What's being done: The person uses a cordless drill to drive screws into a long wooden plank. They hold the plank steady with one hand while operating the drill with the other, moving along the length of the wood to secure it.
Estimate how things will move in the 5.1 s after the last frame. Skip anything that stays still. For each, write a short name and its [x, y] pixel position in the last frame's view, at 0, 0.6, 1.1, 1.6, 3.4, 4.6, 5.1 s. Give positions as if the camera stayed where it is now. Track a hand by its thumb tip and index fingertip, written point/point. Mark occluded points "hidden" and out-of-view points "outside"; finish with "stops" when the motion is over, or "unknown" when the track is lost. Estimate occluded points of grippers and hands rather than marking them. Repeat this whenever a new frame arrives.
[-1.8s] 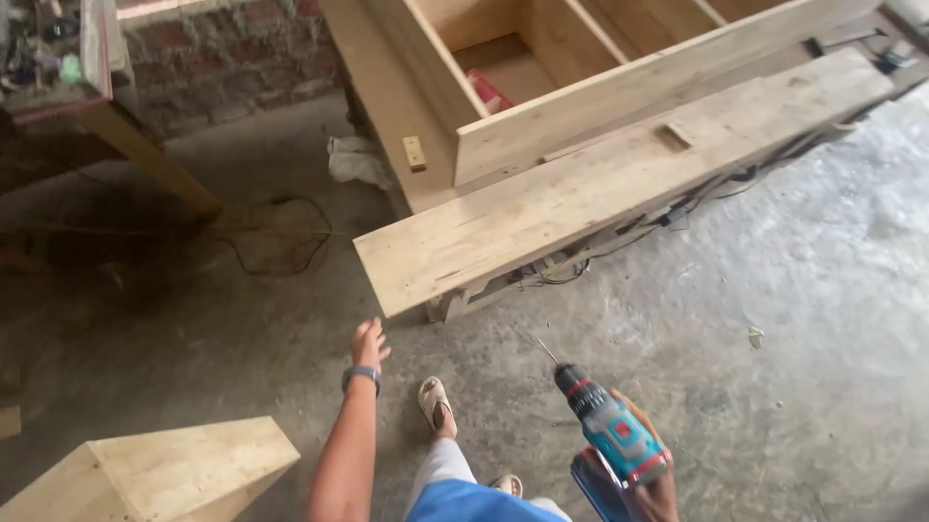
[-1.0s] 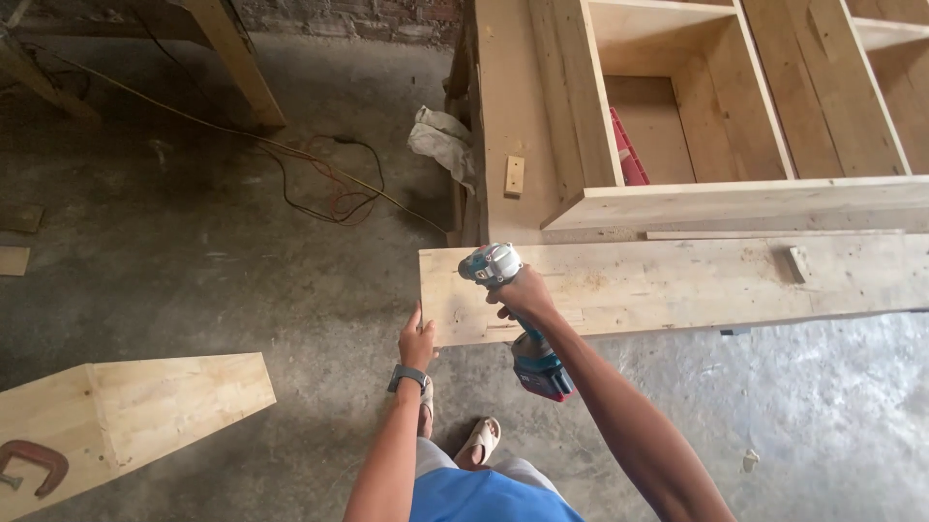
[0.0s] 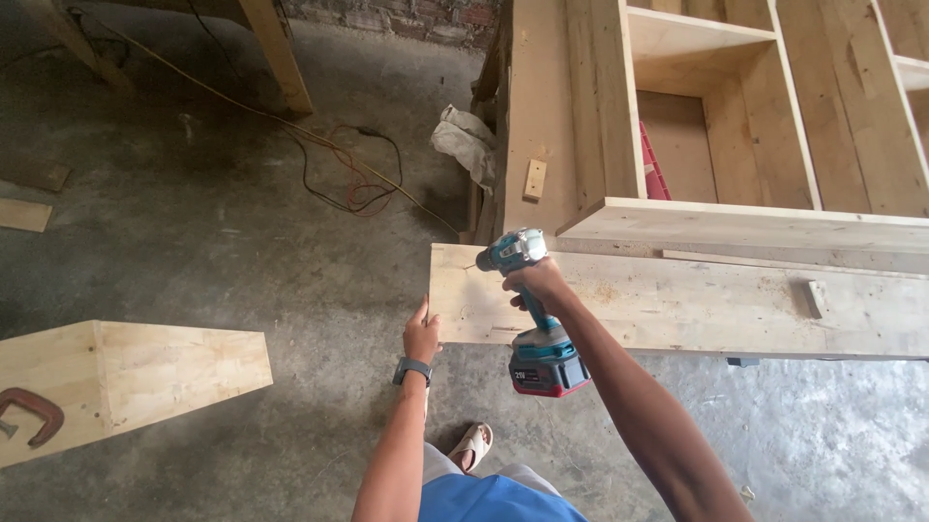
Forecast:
teal cordless drill: [523, 268] [637, 331] [827, 290] [842, 268] [747, 314] [737, 388] [541, 415]
long wooden plank: [697, 302] [722, 313] stops
left hand: [438, 315]/[425, 297] [614, 237]/[615, 253] [879, 210]/[857, 217] [871, 183]/[860, 202] [676, 116]/[655, 110] [640, 321]/[663, 350] [462, 332]/[483, 357]
right hand: [504, 285]/[509, 273] [611, 332]/[662, 297] [786, 292]/[834, 272] [805, 275]/[864, 248] [767, 306]/[721, 306] [734, 411]/[730, 337] [530, 436]/[554, 360]

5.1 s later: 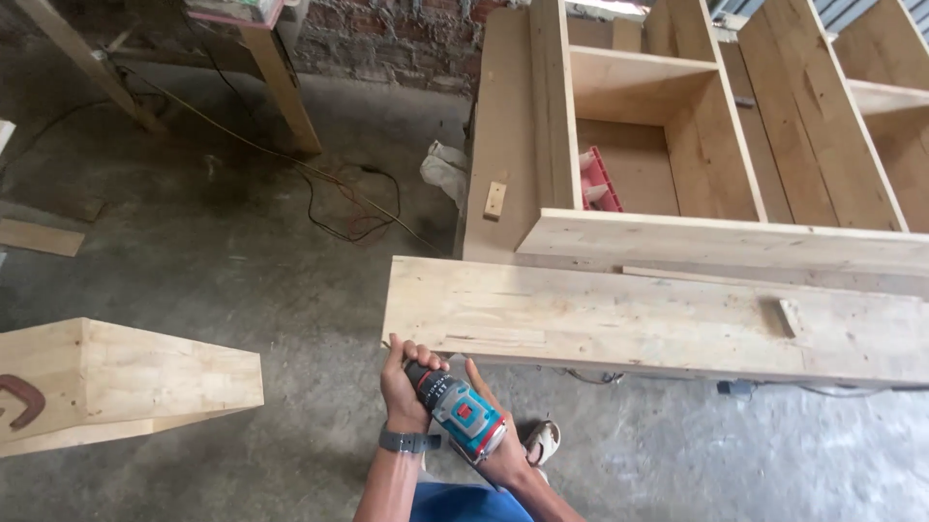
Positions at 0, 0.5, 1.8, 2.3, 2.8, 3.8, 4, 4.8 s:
teal cordless drill: [463, 415] [449, 426] [449, 281] [435, 261] [437, 260] [435, 264] stops
long wooden plank: [682, 322] [682, 322] [649, 311] [653, 316] [655, 317] [650, 317] stops
left hand: [396, 334]/[412, 357] [444, 357]/[437, 369] [411, 328]/[390, 306] stops
right hand: [445, 432]/[477, 360] [437, 439]/[475, 376] [434, 301]/[440, 290] [433, 288]/[435, 277] [437, 287]/[442, 274] [439, 287]/[441, 274] [434, 287]/[437, 267] [432, 291]/[434, 277]

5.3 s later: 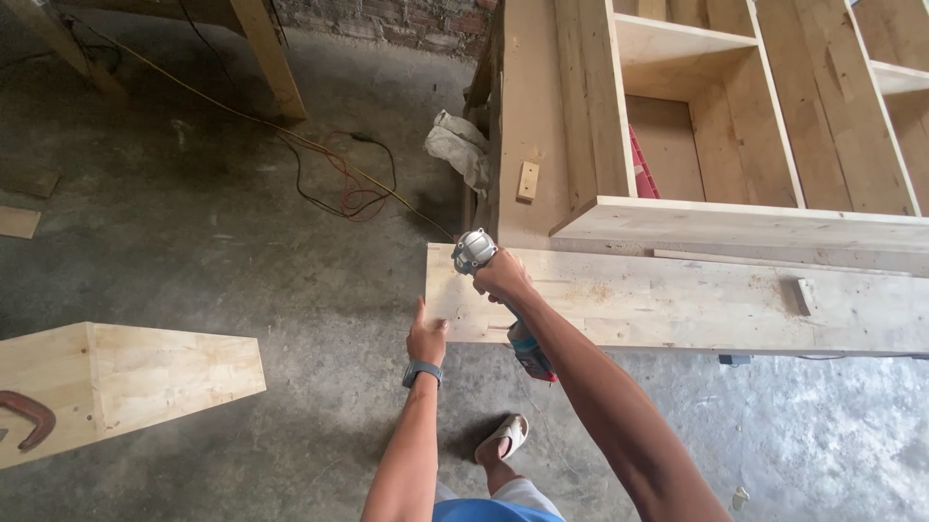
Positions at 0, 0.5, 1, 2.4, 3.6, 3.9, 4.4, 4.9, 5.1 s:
teal cordless drill: [479, 257] [490, 254] [497, 306] [485, 316] [481, 313] [473, 314] [465, 312] [469, 312] [517, 297]
long wooden plank: [697, 303] [694, 305] [691, 308] [704, 316] [711, 315] [732, 319] [736, 315] [730, 312] [723, 314]
right hand: [483, 289]/[481, 271] [489, 283]/[486, 270] [497, 336]/[497, 326] [491, 337]/[486, 311] [489, 330]/[481, 305] [478, 332]/[476, 303] [473, 334]/[476, 313] [479, 333]/[482, 316] [541, 332]/[520, 280]

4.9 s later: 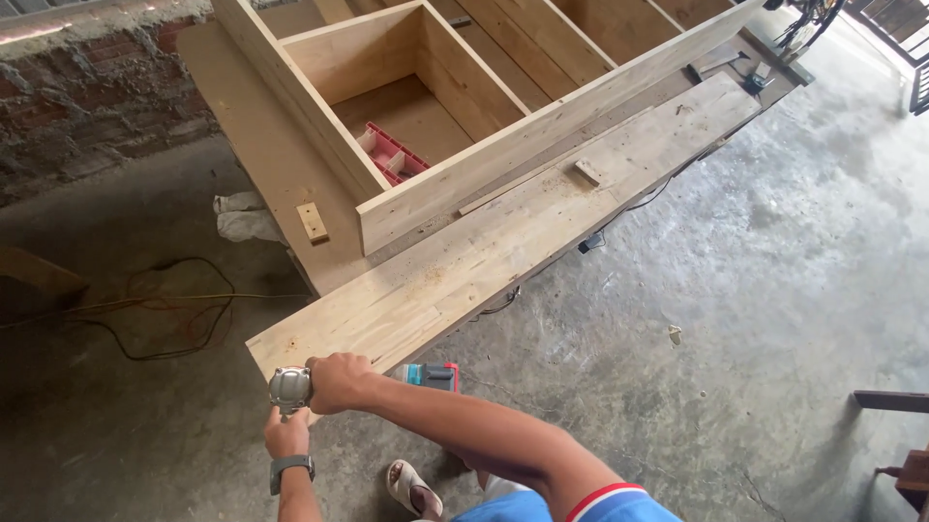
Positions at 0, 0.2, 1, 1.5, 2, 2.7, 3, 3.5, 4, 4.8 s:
teal cordless drill: [296, 387] [307, 354] [648, 320] [599, 343] [572, 371] [561, 377] [459, 334] [356, 331] [304, 338] [284, 335]
long wooden plank: [530, 225] [531, 228] [551, 214] [526, 233] [452, 279] [450, 273] [450, 273] [401, 307] [386, 315] [419, 305]
left hand: [304, 408]/[276, 407] [300, 404]/[273, 402] [287, 412]/[292, 397] [260, 448]/[269, 433] outside/[164, 520] [474, 400]/[474, 375] [285, 436]/[297, 434] [182, 479]/[211, 482] [125, 518]/outside [140, 518]/outside
right hand: [315, 400]/[316, 380] [345, 370]/[307, 334] [645, 346]/[650, 335] [594, 370]/[595, 350] [564, 403]/[568, 375] [550, 415]/[551, 394] [449, 372]/[463, 353] [348, 360]/[359, 349] [304, 366]/[306, 353] [299, 361]/[298, 343]

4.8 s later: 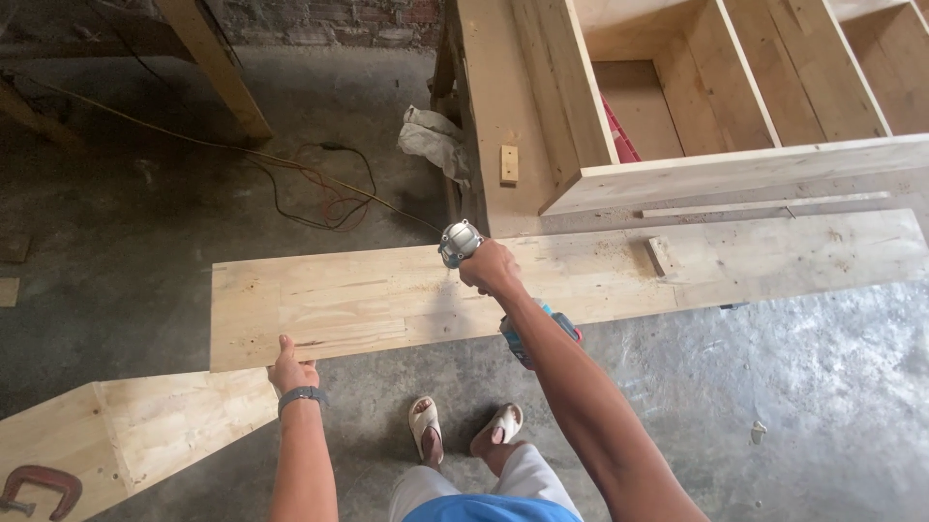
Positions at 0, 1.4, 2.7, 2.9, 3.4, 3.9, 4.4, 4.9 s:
teal cordless drill: [467, 249] [466, 254] [461, 252] [462, 251] [481, 286] [485, 311] stops
long wooden plank: [581, 280] [575, 282] [566, 277] stops
right hand: [473, 278]/[471, 262] [478, 277]/[470, 262] [468, 280]/[464, 263] [469, 280]/[465, 274] [483, 316]/[479, 307] [490, 341]/[484, 329] [489, 346]/[483, 333] [483, 338]/[478, 322]

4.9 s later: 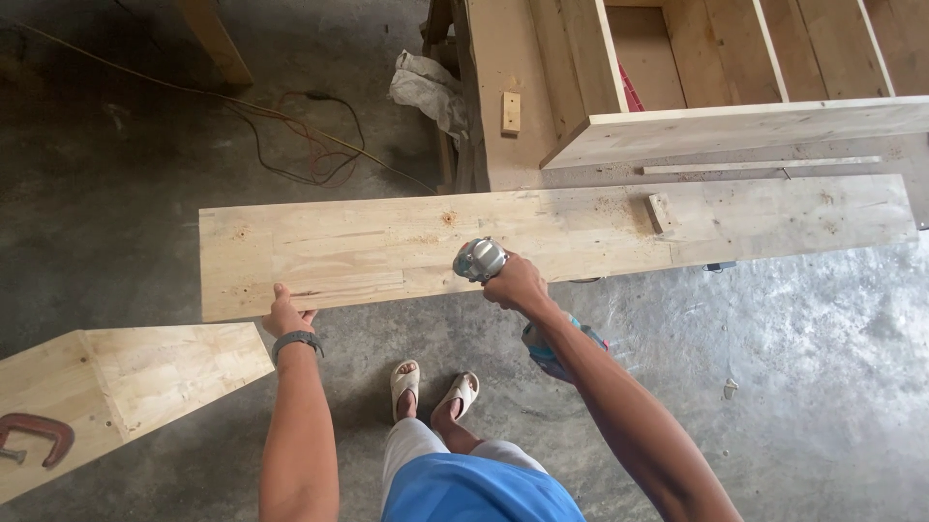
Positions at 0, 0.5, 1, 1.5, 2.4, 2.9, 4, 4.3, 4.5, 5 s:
teal cordless drill: [486, 265] [479, 264] [479, 264] [478, 267] [479, 262] [477, 264] [665, 346] [675, 357] [656, 341] [573, 286]
long wooden plank: [566, 233] [570, 236] [568, 237] [564, 241] [575, 236] [572, 237] [562, 246] [534, 244] [527, 248] [487, 282]
left hand: [275, 287]/[275, 310] [273, 289]/[273, 313] [272, 290]/[271, 312] [272, 289]/[274, 307] [274, 289]/[275, 314] [275, 290]/[275, 315] [369, 269]/[376, 278] [314, 278]/[327, 270] [303, 292]/[286, 278] [210, 358]/[219, 352]
right hand: [490, 294]/[484, 278] [486, 280]/[479, 255] [488, 279]/[477, 256] [488, 282]/[478, 258] [486, 287]/[478, 268] [486, 284]/[479, 257] [626, 368]/[637, 358] [643, 387]/[644, 364] [625, 369]/[628, 348] [546, 320]/[552, 294]

